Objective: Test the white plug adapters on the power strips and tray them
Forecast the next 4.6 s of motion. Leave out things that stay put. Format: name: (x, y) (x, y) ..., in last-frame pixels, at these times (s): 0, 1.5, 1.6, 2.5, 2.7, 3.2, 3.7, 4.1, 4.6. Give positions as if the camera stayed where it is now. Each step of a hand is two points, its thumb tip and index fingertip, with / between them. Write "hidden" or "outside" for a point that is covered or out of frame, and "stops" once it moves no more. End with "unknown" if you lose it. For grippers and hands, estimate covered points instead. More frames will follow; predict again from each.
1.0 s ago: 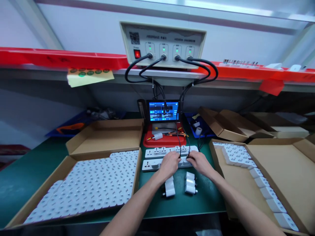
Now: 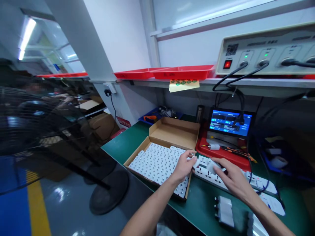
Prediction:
white plug adapter 5: (225, 202) (225, 202) (227, 204) (208, 174) (209, 176) (214, 179) stops
white plug adapter 6: (259, 226) (259, 226) (257, 224) (218, 178) (217, 179) (219, 182) stops
black test cable 1: (250, 170) (250, 170) (250, 170) (250, 170) (250, 170) (250, 170) (250, 172) (220, 157) (216, 157)
black test cable 2: (268, 178) (268, 178) (268, 178) (268, 178) (268, 178) (268, 178) (271, 180) (246, 170) (235, 163)
left hand: (197, 157)/(197, 153) (197, 178)/(201, 170) (220, 214)/(228, 199) (205, 174)/(209, 172) (206, 176)/(210, 176) (216, 180)/(220, 174) (246, 192)/(248, 194) (217, 173)/(216, 176) (210, 172)/(211, 175)

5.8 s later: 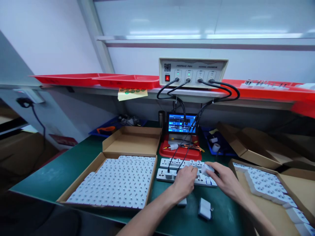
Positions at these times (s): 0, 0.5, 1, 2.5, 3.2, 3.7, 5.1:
white plug adapter 3: (197, 174) (131, 160) hidden hidden hidden hidden hidden
white plug adapter 4: (207, 170) (153, 173) (111, 152) hidden hidden hidden hidden
white plug adapter 7: hidden hidden hidden (188, 197) (193, 175) hidden (195, 178)
white plug adapter 8: (205, 205) hidden hidden (205, 184) (202, 175) (201, 179) (201, 179)
black test cable 1: (173, 157) (173, 157) (173, 157) (173, 157) (173, 157) (173, 155) (195, 160)
black test cable 2: (185, 158) (185, 158) (185, 158) (185, 158) (185, 158) (183, 156) (205, 162)
left hand: (193, 177)/(197, 172) (134, 160)/(132, 157) (95, 163)/(98, 165) (186, 198)/(189, 193) (189, 180)/(193, 178) (166, 169)/(168, 169) (190, 176)/(190, 172)
right hand: (207, 169)/(203, 164) (150, 175)/(149, 167) (114, 152)/(112, 148) (207, 186)/(202, 180) (205, 181)/(199, 177) (176, 173)/(176, 174) (204, 173)/(206, 176)

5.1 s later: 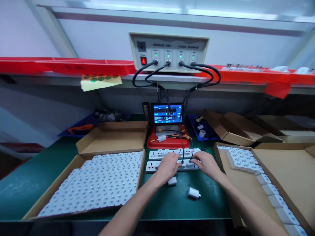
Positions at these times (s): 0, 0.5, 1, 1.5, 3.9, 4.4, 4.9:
white plug adapter 5: (157, 166) (154, 153) (72, 156) hidden hidden hidden hidden
white plug adapter 6: hidden (165, 161) (149, 156) (99, 148) hidden hidden hidden
flat lidded cardboard box of adapters: (96, 179) (96, 179) (96, 179) (96, 179) (90, 177) (98, 181) (105, 184)
left hand: (179, 163)/(179, 160) (156, 157)/(158, 151) (78, 154)/(75, 153) (75, 154)/(79, 154) outside/(37, 208) unknown
right hand: (192, 159)/(194, 161) (168, 164)/(164, 160) (148, 156)/(148, 152) (96, 151)/(94, 150) unknown

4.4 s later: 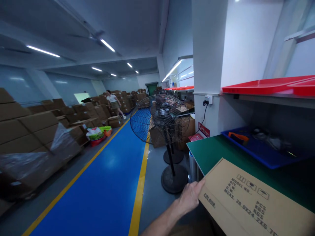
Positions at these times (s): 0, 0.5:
flat lidded cardboard box of adapters: (252, 212) (252, 222)

